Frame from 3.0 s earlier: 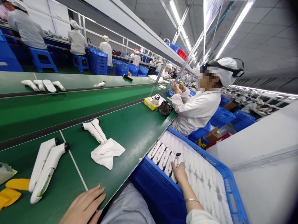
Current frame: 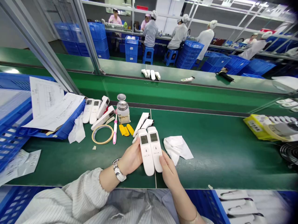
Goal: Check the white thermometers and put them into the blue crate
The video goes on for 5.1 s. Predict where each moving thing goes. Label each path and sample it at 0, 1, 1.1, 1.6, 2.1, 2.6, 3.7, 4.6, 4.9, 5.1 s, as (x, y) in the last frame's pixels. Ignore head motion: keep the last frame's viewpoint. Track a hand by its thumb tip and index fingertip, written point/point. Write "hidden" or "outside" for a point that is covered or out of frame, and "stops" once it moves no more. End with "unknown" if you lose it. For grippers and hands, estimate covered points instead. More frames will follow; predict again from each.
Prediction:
white wiping cloth: (177, 148) (154, 148) (153, 144) (170, 148) stops
left hand: (141, 135)/(151, 134) (152, 150)/(148, 140) (152, 149)/(148, 140) (154, 152)/(150, 141) (154, 156)/(151, 143) (154, 157)/(149, 143) stops
right hand: (160, 154)/(154, 146) (159, 153)/(154, 147) (159, 150)/(153, 145) (153, 163)/(149, 152) (153, 162)/(151, 155) (152, 163)/(151, 156) (155, 162)/(152, 158) (151, 166)/(150, 162) stops

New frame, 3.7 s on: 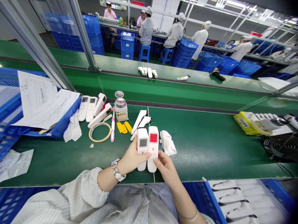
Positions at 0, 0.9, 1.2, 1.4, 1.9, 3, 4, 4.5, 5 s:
white infrared thermometer: (142, 149) (142, 148) (142, 148) (142, 149) (142, 148) (142, 149) (141, 149) (140, 149) (138, 170)
left hand: (152, 152)/(147, 140) (151, 152)/(147, 139) (151, 152)/(147, 139) (151, 152)/(147, 139) (151, 152)/(147, 139) (151, 153)/(147, 140) (150, 153)/(146, 139) (150, 148)/(143, 132) (154, 155)/(159, 149)
right hand: (154, 158)/(150, 154) (150, 161)/(149, 158) (150, 161)/(149, 158) (150, 161)/(148, 157) (150, 161)/(148, 158) (149, 160)/(145, 159) (157, 158)/(154, 160) (152, 161)/(149, 155) (151, 162)/(149, 155)

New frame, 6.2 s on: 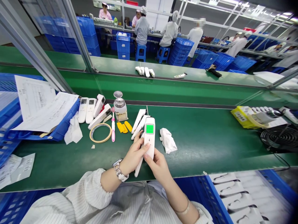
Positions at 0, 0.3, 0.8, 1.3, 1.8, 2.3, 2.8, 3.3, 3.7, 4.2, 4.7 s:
white infrared thermometer: (139, 163) (139, 163) (140, 164) (140, 165) (140, 165) (141, 165) (142, 165) (136, 150) stops
white infrared thermometer: (149, 140) (149, 141) (150, 141) (149, 142) (148, 141) (148, 141) (149, 141) (148, 145) stops
right hand: (145, 154)/(144, 152) (144, 156)/(147, 165) (146, 153)/(143, 149) (145, 155)/(144, 159) (146, 155)/(146, 157) (149, 153)/(147, 150) (149, 153)/(148, 155) (150, 157)/(147, 157) (147, 159)/(148, 162) (147, 158)/(147, 160) (146, 158)/(144, 158)

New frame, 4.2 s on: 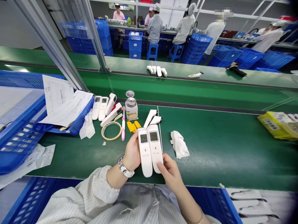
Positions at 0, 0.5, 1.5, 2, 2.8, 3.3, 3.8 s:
white infrared thermometer: (145, 152) (145, 152) (155, 148) (158, 150) stops
white infrared thermometer: (156, 148) (156, 148) (168, 152) (171, 154) stops
left hand: (140, 130)/(146, 132) (140, 130)/(146, 132) (154, 139)/(159, 134) (156, 142)/(162, 139) (163, 154)/(163, 140) (163, 153)/(164, 141) (164, 151)/(165, 140)
right hand: (157, 162)/(157, 164) (156, 162)/(154, 160) (156, 156)/(157, 145) (160, 157)/(161, 145) stops

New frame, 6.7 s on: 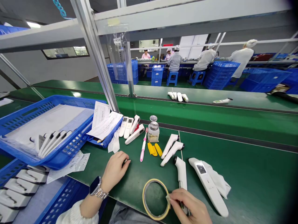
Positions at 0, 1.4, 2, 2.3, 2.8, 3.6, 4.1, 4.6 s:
white infrared thermometer: (182, 174) (182, 174) (182, 174) (182, 174) (182, 174) (182, 174) (182, 174) (183, 182)
small piece of masking tape: (168, 197) outside outside outside (199, 221) (194, 215) (191, 213) (202, 207)
left hand: (130, 160)/(129, 162) outside (187, 223)/outside (186, 220)/outside (187, 215)/(188, 220) (190, 206)/(187, 214) (185, 209)/(185, 214) (194, 194)/(181, 168)
right hand: (172, 201)/(170, 202) outside outside outside outside (199, 221)/(195, 210) (195, 215)/outside (205, 209)/(206, 219)

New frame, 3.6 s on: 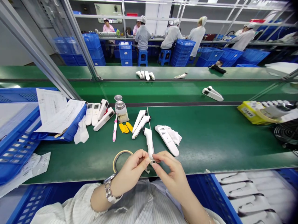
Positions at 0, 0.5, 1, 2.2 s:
small piece of masking tape: (152, 162) (151, 162) (159, 155) (153, 144)
left hand: (149, 157)/(148, 164) (147, 161)/(148, 164) (156, 149)/(147, 134) (151, 150)/(153, 138)
right hand: (155, 164)/(152, 159) (154, 162)/(155, 169) (162, 155)/(163, 161) (154, 144)/(155, 146)

